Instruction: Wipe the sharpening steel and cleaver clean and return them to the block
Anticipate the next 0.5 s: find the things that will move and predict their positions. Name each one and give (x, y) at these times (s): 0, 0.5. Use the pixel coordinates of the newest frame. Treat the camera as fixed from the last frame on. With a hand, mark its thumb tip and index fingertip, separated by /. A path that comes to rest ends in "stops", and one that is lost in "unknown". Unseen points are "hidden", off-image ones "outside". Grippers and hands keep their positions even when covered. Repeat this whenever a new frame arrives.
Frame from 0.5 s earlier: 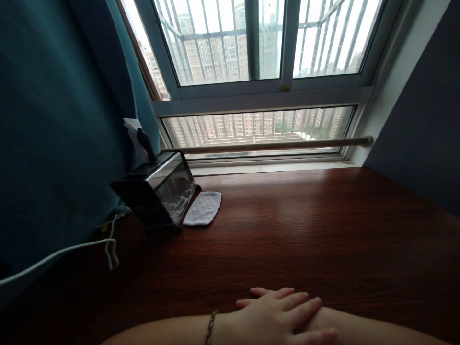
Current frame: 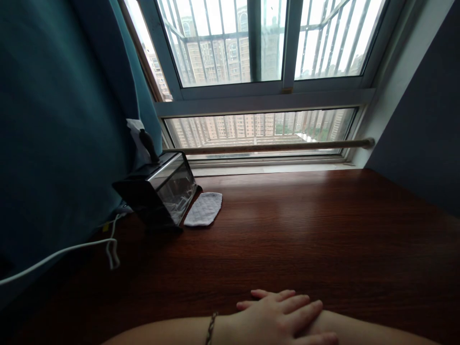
right hand: (305, 329)/(316, 298) (309, 330)/(322, 305)

